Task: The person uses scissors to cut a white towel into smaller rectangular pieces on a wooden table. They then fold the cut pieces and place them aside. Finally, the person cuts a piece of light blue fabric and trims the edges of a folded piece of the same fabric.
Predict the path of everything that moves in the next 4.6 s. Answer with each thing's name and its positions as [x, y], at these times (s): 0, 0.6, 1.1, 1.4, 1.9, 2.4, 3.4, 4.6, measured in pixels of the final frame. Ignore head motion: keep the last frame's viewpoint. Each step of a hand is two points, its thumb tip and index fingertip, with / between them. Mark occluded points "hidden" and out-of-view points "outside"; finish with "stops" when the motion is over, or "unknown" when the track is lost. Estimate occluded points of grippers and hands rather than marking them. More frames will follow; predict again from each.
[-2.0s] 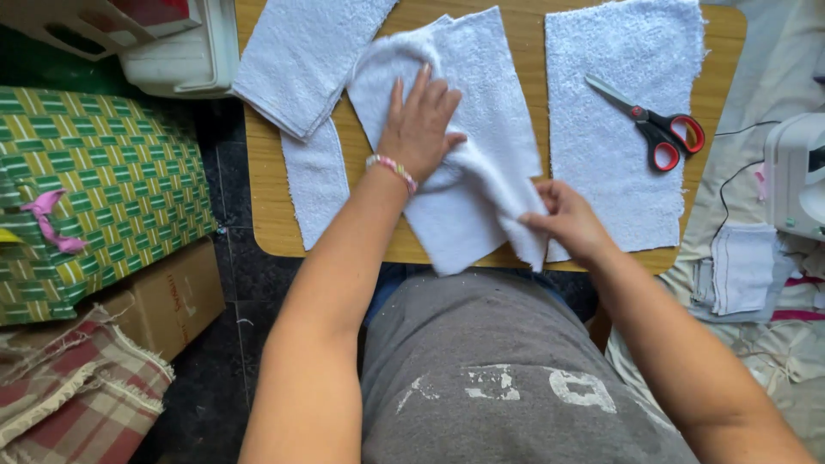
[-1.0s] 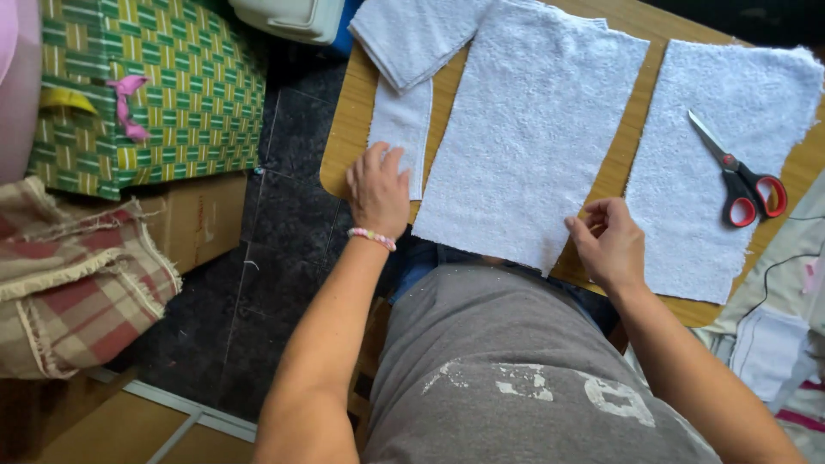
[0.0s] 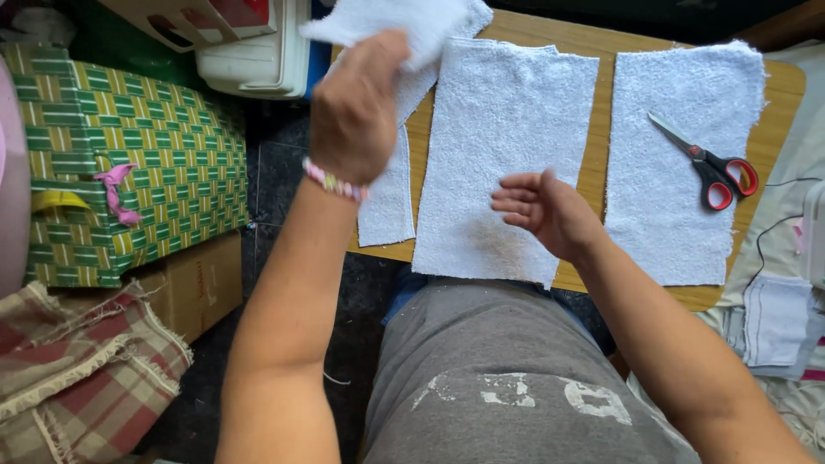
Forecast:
hemmed white towel rectangle: [393, 19] [493, 258] [505, 255] [493, 242] [496, 241] [496, 239] [490, 240] [490, 243]
left hand: [384, 56]/[405, 45] [496, 298]/[497, 277] [447, 255]/[455, 234] [438, 244]/[439, 215] [427, 234]/[419, 231] [424, 230]/[418, 233] [423, 239]/[412, 232] [421, 241]/[413, 232]
right hand: [548, 169]/[503, 183] [526, 291]/[490, 267] [556, 252]/[563, 245] [552, 246]/[565, 242] [555, 250]/[569, 237] [559, 247]/[574, 236] [551, 256]/[570, 239] [558, 262]/[571, 250]

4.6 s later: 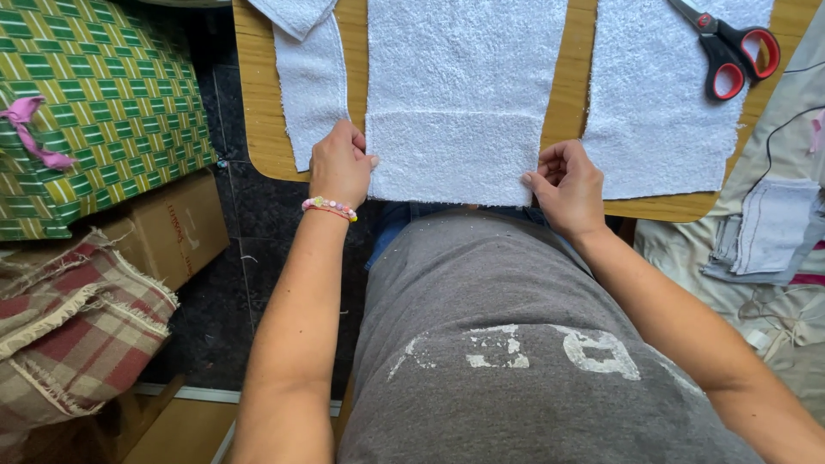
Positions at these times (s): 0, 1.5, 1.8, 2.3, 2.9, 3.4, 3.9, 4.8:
red and black scissors: [715, 35] [716, 37] [728, 30] [642, 133] [588, 127] [582, 126] [568, 123] [556, 122]
left hand: [372, 161]/[361, 151] [503, 136]/[532, 111] [505, 125]/[521, 133] [517, 142]/[529, 134] [508, 155]/[528, 141] [506, 158]/[531, 141] [510, 159]/[532, 142] [515, 164]/[535, 144]
right hand: [529, 175]/[544, 159] [735, 68]/[750, 47] [741, 65]/[760, 44] [677, 167]/[676, 155] [612, 163]/[618, 144] [599, 162]/[634, 141] [584, 164]/[604, 140] [569, 164]/[600, 140]

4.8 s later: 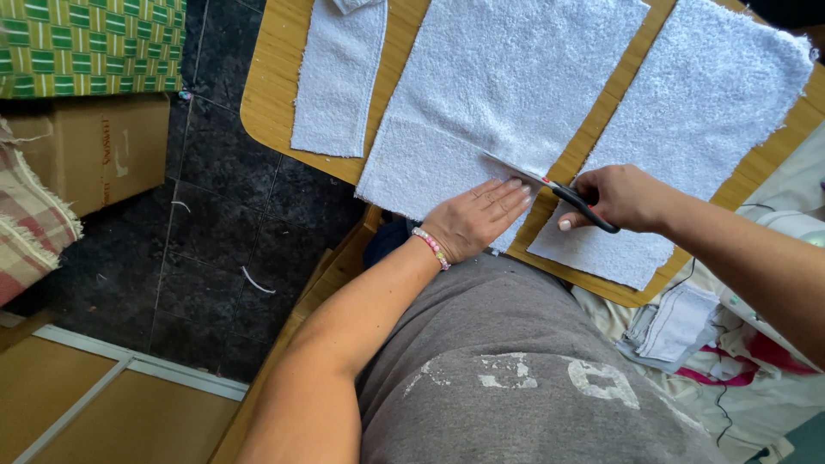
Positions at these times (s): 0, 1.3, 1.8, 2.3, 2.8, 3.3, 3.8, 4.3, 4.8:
red and black scissors: [557, 188] [538, 179] [520, 175] [507, 172] [503, 171] [495, 165] [484, 161] [471, 157] [462, 152]
left hand: [507, 213]/[530, 200] [466, 204]/[484, 195] [428, 231]/[459, 177] stops
right hand: [554, 230]/[585, 216] [531, 222]/[565, 207] [514, 221]/[550, 205] [498, 215]/[533, 200] [496, 217]/[532, 201] [487, 212]/[524, 197] [481, 207]/[516, 196] [470, 199]/[506, 191] [462, 196]/[500, 185]

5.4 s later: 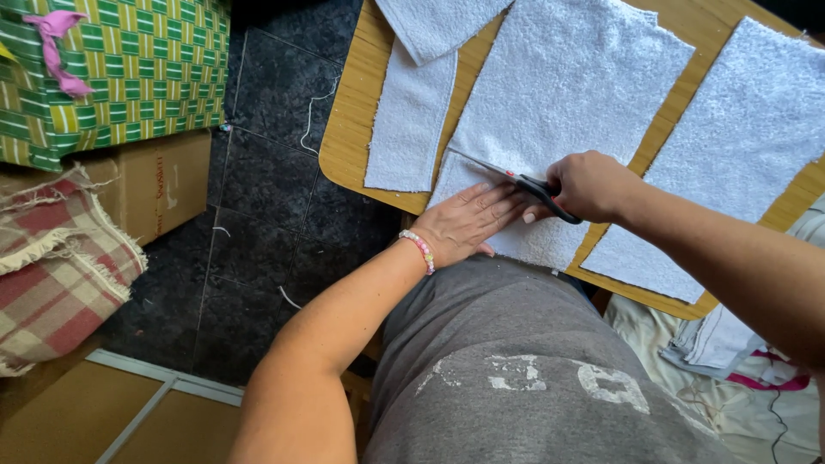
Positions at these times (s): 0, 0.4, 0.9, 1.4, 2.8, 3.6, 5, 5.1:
red and black scissors: [521, 179] [509, 177] [501, 174] [496, 170] [732, 174] [716, 165] stops
narrow white towel strip: [411, 122] [411, 122] [411, 122] [411, 122] [411, 122] [371, 88] [414, 13] [414, 13]
left hand: [498, 260]/[523, 205] [502, 260]/[523, 205] [502, 259]/[520, 209] [502, 256]/[525, 206] [481, 190]/[502, 169] [373, 76]/[374, 35] [453, 211]/[454, 207] [451, 208]/[452, 201]
right hand: [524, 220]/[559, 209] [511, 218]/[547, 204] [500, 214]/[537, 199] [498, 210]/[527, 201] [701, 213]/[758, 199] [699, 209]/[758, 170] [584, 246]/[593, 250] [595, 250]/[604, 246]

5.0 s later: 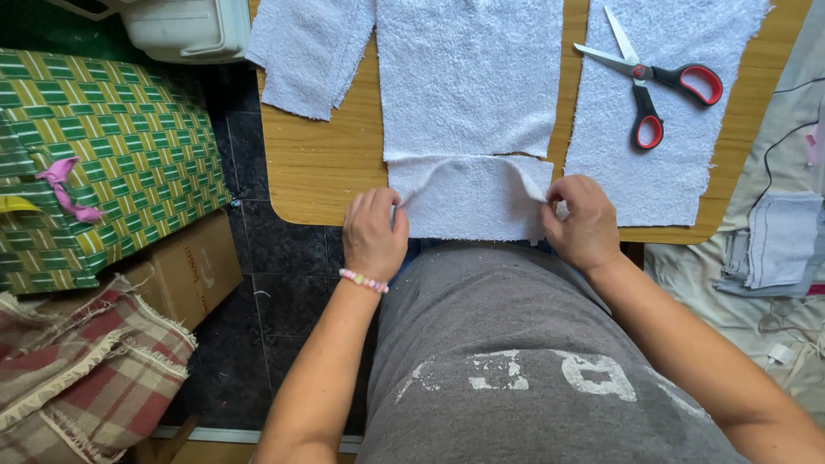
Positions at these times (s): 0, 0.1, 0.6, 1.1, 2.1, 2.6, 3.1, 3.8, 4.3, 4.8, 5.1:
red and black scissors: [646, 77] [646, 77] [646, 77] [646, 77] [646, 77] [646, 77] [646, 77] [646, 77] [648, 80] [665, 78] [671, 92]
large white towel panel: [469, 71] [469, 71] [469, 71] [469, 71] [468, 39] [472, 20] [472, 21] [478, 20] [477, 31] [477, 22] [478, 22]
hemmed white towel rectangle: [470, 191] [474, 185] [472, 103] [471, 105] [472, 110] [470, 88] [470, 91] [471, 95] [467, 109] [463, 103] [459, 94]
left hand: [400, 211]/[397, 207] [392, 209]/[388, 203] [383, 104]/[382, 103] [386, 115]/[382, 113] [393, 131]/[376, 125] [390, 107]/[375, 97] [388, 107]/[376, 97] [456, 112]/[446, 43] [506, 119]/[516, 58] [520, 131]/[534, 62] [551, 145]/[531, 72]
right hand: [545, 202]/[552, 203] [554, 202]/[560, 196] [559, 92]/[561, 87] [548, 108]/[561, 82] [547, 113]/[566, 87] [549, 102]/[567, 76] [549, 110]/[569, 82] [476, 129]/[490, 66] [692, 94]/[695, 77] [712, 90]/[712, 78] [701, 112]/[675, 126]

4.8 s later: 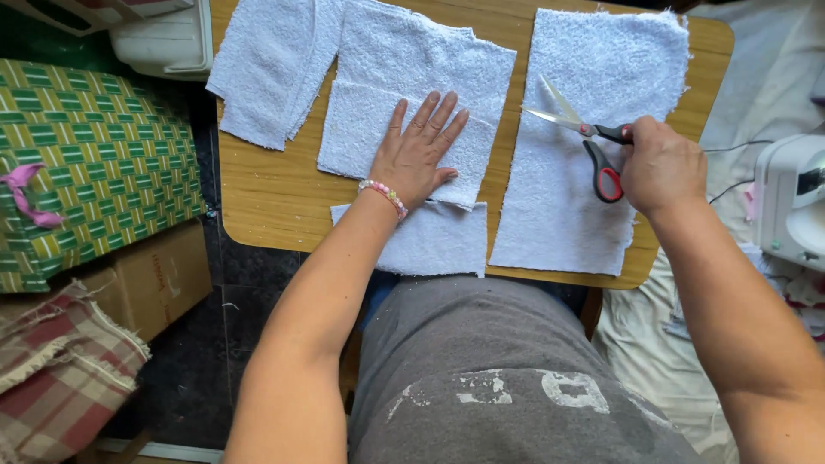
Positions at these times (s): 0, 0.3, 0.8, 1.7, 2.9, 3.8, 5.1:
red and black scissors: [593, 134] [591, 149] [574, 172] [532, 145] [521, 136] [505, 129] [468, 115]
left hand: [456, 172]/[467, 112] [485, 187]/[465, 121] [479, 212]/[479, 141] [476, 224]/[476, 146] stops
right hand: [631, 149]/[633, 138] [614, 169]/[595, 179] [591, 217]/[595, 209] [542, 186]/[562, 176] [520, 175]/[557, 166] [503, 169]/[539, 158] [470, 156]/[504, 144]

